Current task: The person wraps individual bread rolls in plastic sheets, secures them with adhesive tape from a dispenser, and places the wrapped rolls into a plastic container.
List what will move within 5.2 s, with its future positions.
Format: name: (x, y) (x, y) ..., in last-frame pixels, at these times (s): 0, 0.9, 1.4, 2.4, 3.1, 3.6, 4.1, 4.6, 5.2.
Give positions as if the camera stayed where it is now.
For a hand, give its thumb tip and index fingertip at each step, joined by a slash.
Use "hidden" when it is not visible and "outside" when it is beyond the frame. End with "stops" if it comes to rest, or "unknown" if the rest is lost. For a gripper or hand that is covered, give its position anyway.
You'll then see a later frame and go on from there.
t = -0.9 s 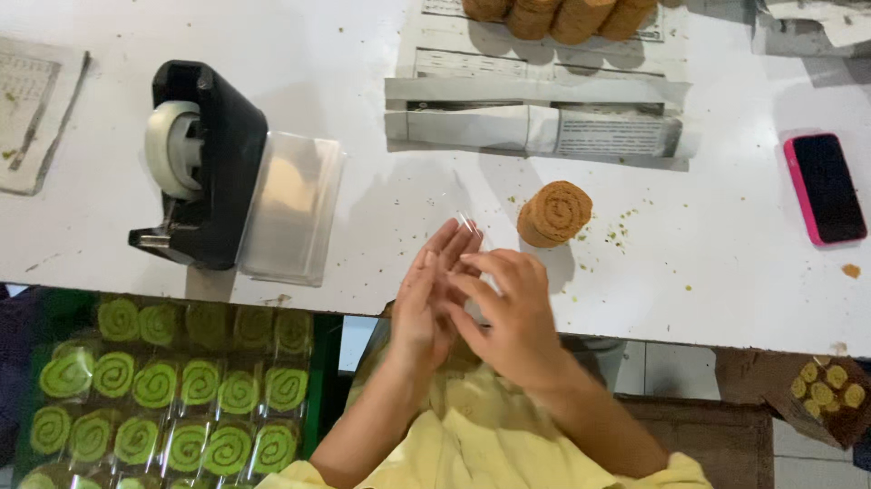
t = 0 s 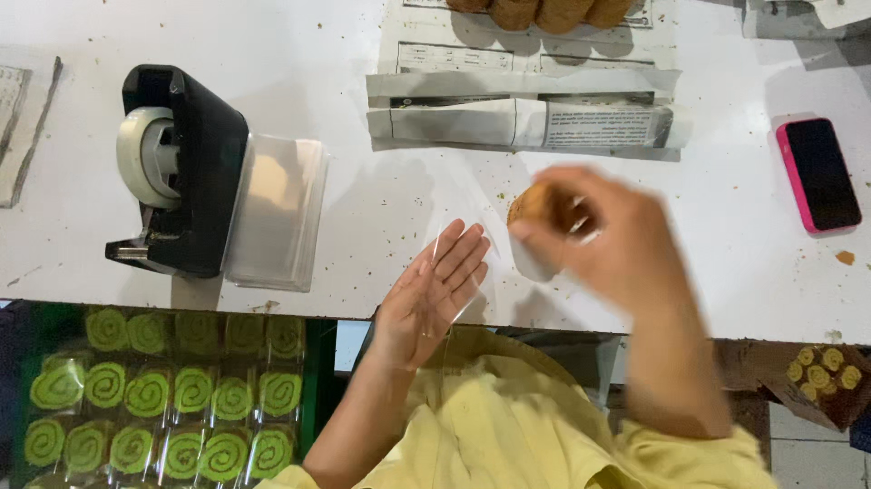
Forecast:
brown spiral bread roll slice: (550, 208) (476, 262) (452, 267) (449, 292) (447, 284) (443, 291) (445, 277) (387, 276) (418, 261)
clear plastic wrapping sheet: (444, 287) (456, 279) (442, 277) (445, 296) (448, 288) (442, 295) (444, 281) (383, 282) (414, 264)
left hand: (429, 259)/(460, 225) (437, 282)/(462, 232) (433, 268)/(436, 243) (439, 291)/(438, 260) (456, 291)/(448, 250) (434, 295)/(431, 253) (419, 306)/(386, 237) (148, 231)/(147, 228) (129, 234)/(136, 234)
right hand: (522, 238)/(535, 188) (471, 293)/(496, 251) (478, 316)/(474, 242) (491, 257)/(503, 207) (454, 312)/(466, 313) (535, 257)/(522, 298) (448, 292)/(450, 263) (389, 280)/(386, 263) (416, 269)/(417, 241)

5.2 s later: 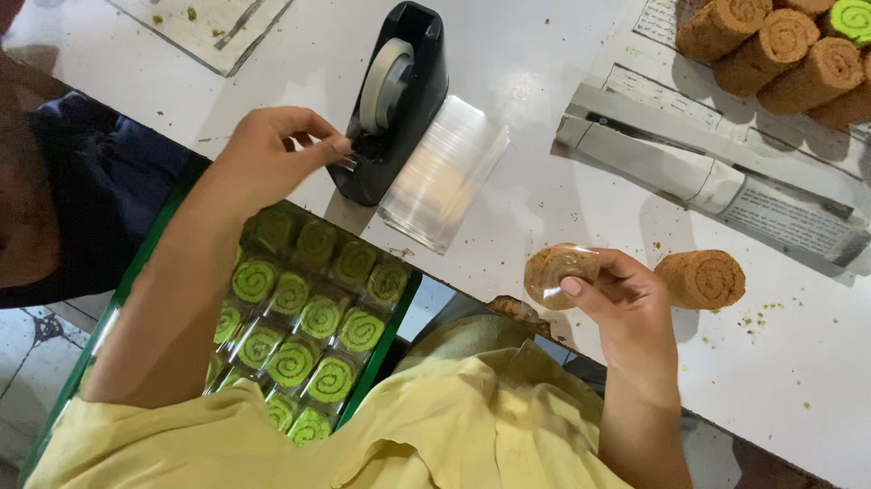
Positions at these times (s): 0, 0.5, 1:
brown spiral bread roll slice: (559, 276) (571, 280) (576, 285)
clear plastic wrapping sheet: (559, 277) (571, 281) (575, 288)
piece of clear adhesive tape: (347, 147) (335, 182) (381, 258)
left hand: (339, 145)/(338, 148) (322, 183)/(328, 193) (378, 264)/(379, 257)
right hand: (560, 284)/(571, 258) (571, 287)/(582, 270) (573, 295)/(594, 278)

